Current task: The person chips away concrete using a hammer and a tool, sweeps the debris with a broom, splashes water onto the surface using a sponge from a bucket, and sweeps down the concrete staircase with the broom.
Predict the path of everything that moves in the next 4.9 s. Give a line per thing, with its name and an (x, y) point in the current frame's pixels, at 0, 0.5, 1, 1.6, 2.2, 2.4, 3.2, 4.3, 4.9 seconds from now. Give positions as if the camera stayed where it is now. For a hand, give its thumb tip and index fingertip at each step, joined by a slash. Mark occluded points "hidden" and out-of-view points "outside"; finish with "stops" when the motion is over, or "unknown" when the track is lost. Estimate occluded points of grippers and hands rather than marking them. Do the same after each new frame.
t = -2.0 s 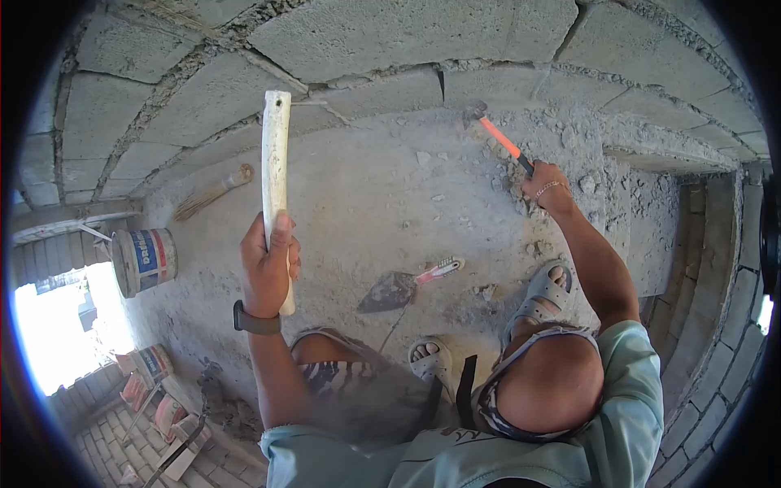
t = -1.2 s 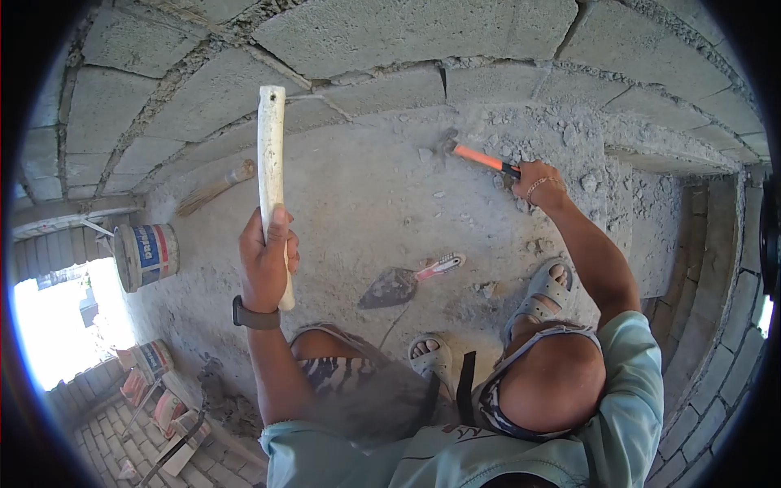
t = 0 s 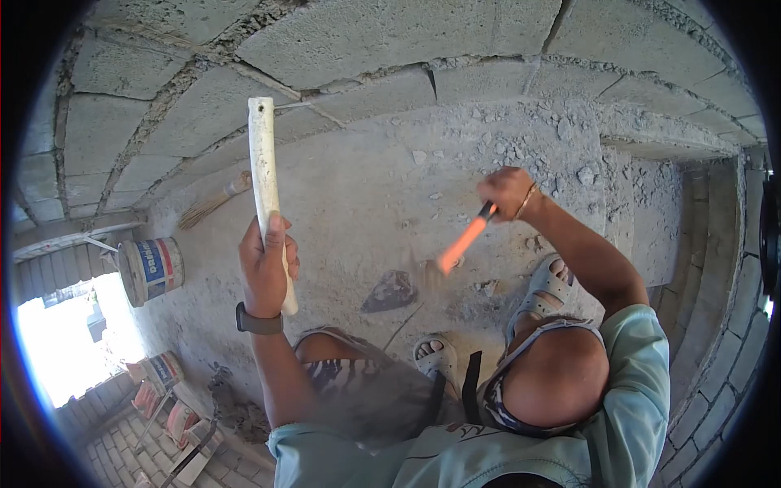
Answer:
orange-handled claw hammer: (460, 245) (465, 172) (477, 153) (440, 201) (410, 302) (448, 146) (427, 213) (432, 149) (373, 262)
white pipe tool with a nail: (267, 205) (266, 206) (268, 210) (260, 218) (252, 217) (244, 232) (230, 238) (233, 236) (215, 247)
left hand: (270, 216)/(286, 231) (267, 216)/(284, 233) (270, 216)/(286, 231) (263, 230)/(282, 244) (257, 231)/(275, 242) (241, 241)/(266, 249) (226, 256)/(256, 256) (228, 253)/(259, 253) (210, 263)/(244, 261)
right hand: (492, 207)/(493, 195) (509, 184)/(511, 175) (523, 178)/(523, 169) (493, 212)/(492, 203) (441, 243)/(435, 233) (482, 177)/(486, 170) (465, 204)/(462, 190) (476, 191)/(479, 183) (429, 229)/(423, 218)

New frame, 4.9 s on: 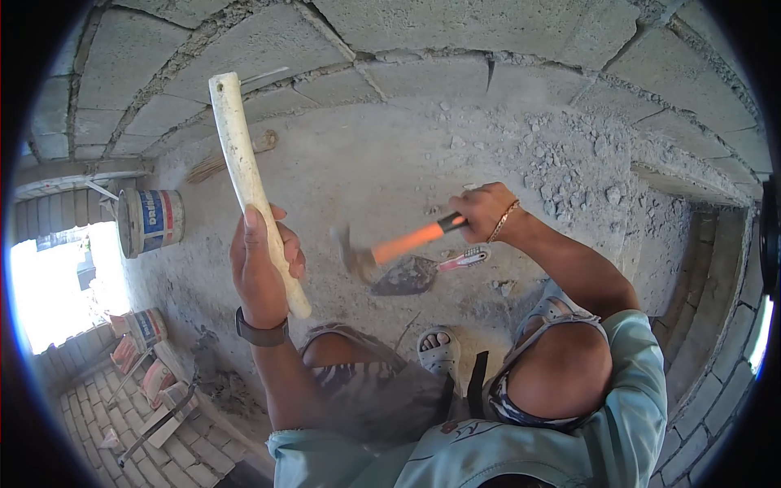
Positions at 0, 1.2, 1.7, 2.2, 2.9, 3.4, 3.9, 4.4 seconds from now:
orange-handled claw hammer: (406, 243) (439, 139) (422, 157) (417, 144) (436, 155) (401, 188) (410, 182) (390, 169)
white pipe tool with a nail: (250, 195) (230, 223) (220, 233) (214, 240) (208, 237) (195, 252) (203, 239) (212, 225)
left hand: (244, 212)/(280, 217) (222, 241)/(261, 238) (213, 256)/(255, 249) (203, 259)/(251, 249) (196, 259)/(240, 246) (183, 272)/(224, 254) unknown
right hand: (470, 217)/(465, 206) (478, 179)/(481, 168) (471, 189)/(469, 176) (464, 180)/(462, 169) (479, 176)/(478, 167) (447, 176)/(438, 159) (459, 176)/(455, 161) (438, 171)/(435, 163)

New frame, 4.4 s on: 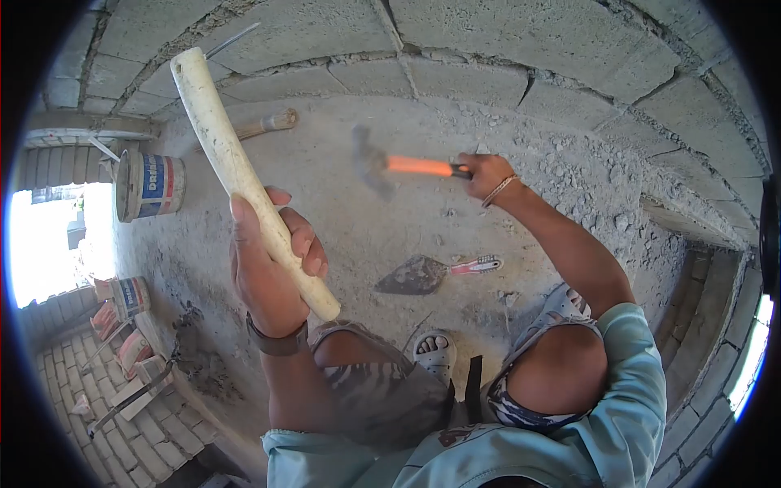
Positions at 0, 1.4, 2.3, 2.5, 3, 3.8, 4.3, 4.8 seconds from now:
orange-handled claw hammer: (417, 166) (408, 94) (456, 104) (358, 63) (345, 64) (445, 125) (445, 106) (439, 101)
white pipe tool with a nail: (244, 189) (222, 214) (209, 214) (228, 198) (220, 208) (229, 196) (232, 195) (235, 192)
left hand: (224, 207)/(282, 199) (190, 215)/(247, 192) (174, 220)/(228, 188) (193, 201)/(253, 172) (182, 213)/(246, 176) (198, 197)/(258, 171) (208, 192)/(261, 186) (204, 193)/(259, 173)
right hand: (465, 175)/(463, 167) (447, 90)/(462, 82) (474, 97)/(469, 85) (399, 77)/(401, 56) (376, 69)/(382, 50) (482, 126)/(474, 112) (473, 108)/(473, 97) (487, 110)/(488, 101)

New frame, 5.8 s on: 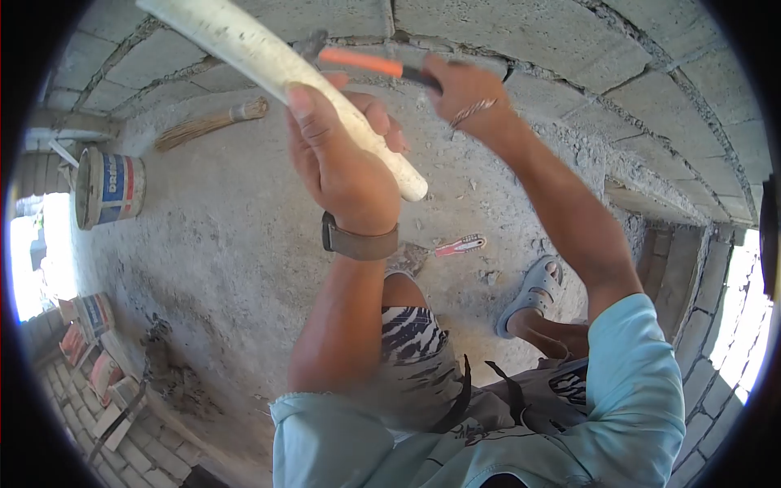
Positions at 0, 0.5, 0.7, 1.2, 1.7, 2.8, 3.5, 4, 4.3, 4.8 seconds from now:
orange-handled claw hammer: (365, 62) (424, 137) (410, 184) (430, 187) (632, 191) (527, 235) (254, 377) (135, 298) (157, 311) (242, 389)
white pipe tool with a nail: (290, 83) (304, 67) (316, 62) (370, 47) (404, 38) (501, 287) (214, 325) (163, 268) (166, 275) (213, 322)
stick broom: (212, 123) (212, 123) (212, 123) (212, 123) (212, 123) (212, 123) (212, 123) (210, 127) (213, 160) (568, 192)
left hand: (282, 104)/(341, 81) (293, 93)/(348, 76) (316, 87)/(357, 76) (375, 61)/(407, 63) (405, 47)/(429, 56) (544, 257)/(520, 246) (222, 316)/(238, 311) (158, 262)/(167, 265) (169, 268)/(177, 272) (227, 322)/(236, 322)
right hand: (433, 87)/(431, 73) (458, 182)/(458, 175) (448, 180)/(448, 172) (447, 190)/(446, 179) (663, 213)/(664, 204) (550, 349)/(550, 320) (329, 118)/(341, 125) (224, 121)/(225, 104) (208, 173)/(219, 145) (575, 259)/(600, 245)

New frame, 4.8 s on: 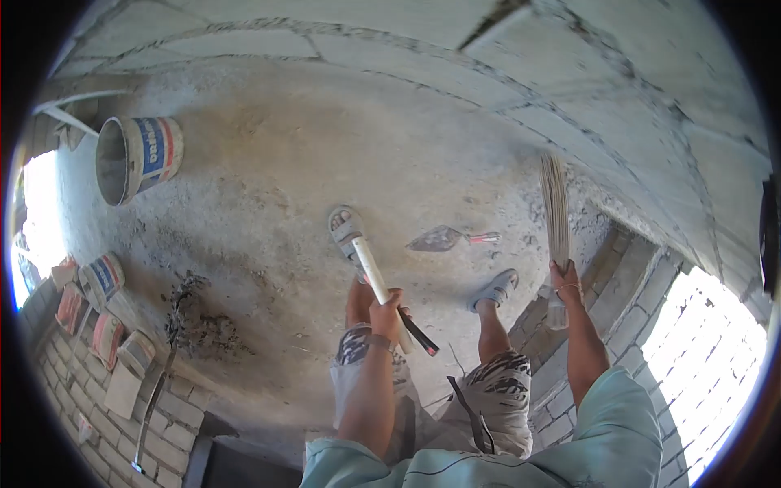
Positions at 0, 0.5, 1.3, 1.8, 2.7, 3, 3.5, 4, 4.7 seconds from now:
orange-handled claw hammer: (412, 328) (467, 348) (501, 380) (467, 390) (497, 389) (472, 388) (473, 389) (467, 391) (461, 393)
white pipe tool with a nail: (382, 294) (455, 304) (500, 347) (465, 351) (502, 351) (475, 350) (476, 350) (472, 354) (466, 357)
stick broom: (558, 238) (477, 221) (503, 232) (575, 276) (551, 310) (591, 296) (571, 260) (539, 255) (572, 275)
left hand: (399, 293)/(399, 292) (470, 309)/(464, 306) (509, 351)/(503, 351) (475, 352)/(469, 351) (509, 357)/(501, 355) (483, 356)/(476, 355) (483, 357)/(478, 356) (480, 361)/(473, 361) (473, 365)/(467, 366)
right hand: (553, 268)/(565, 262) (497, 253)/(499, 232) (531, 277)/(534, 258) (570, 307)/(581, 296) (559, 336)/(562, 322) (582, 327)/(590, 317) (572, 286)/(576, 272) (546, 306)/(554, 286) (567, 312)/(575, 298)

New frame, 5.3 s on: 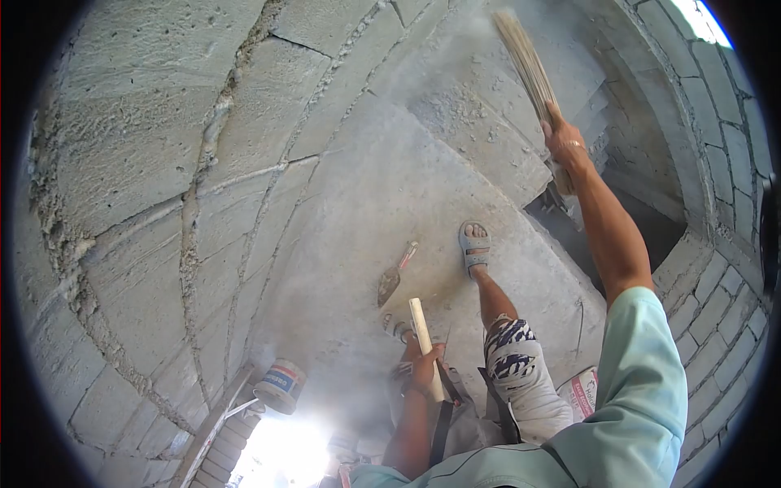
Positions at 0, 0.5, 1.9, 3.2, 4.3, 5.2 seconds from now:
orange-handled claw hammer: (445, 381) (415, 346) hidden (553, 377) (544, 370) (544, 370)
white pipe tool with a nail: (426, 348) (393, 297) (533, 390) (544, 374) (536, 369) (536, 369)
stick broom: (543, 100) (521, 151) (520, 408) (502, 429) hidden hidden
small white bucket: hidden (536, 396) (536, 396) (536, 396) (535, 442) (453, 408)
blue sponge: hidden hidden (546, 408) (546, 408) hidden (489, 475)
left hand: (441, 348)/(442, 346) (416, 302)/(417, 297) (524, 415)/(519, 403) (545, 378)/(556, 376) (540, 472)/(559, 462) (440, 464)/(419, 452)
right hand: (543, 123)/(546, 101) (541, 175)/(532, 156) (504, 425)/(509, 420) (532, 412)/(521, 407) (537, 449)/(552, 437) outside/(473, 484)

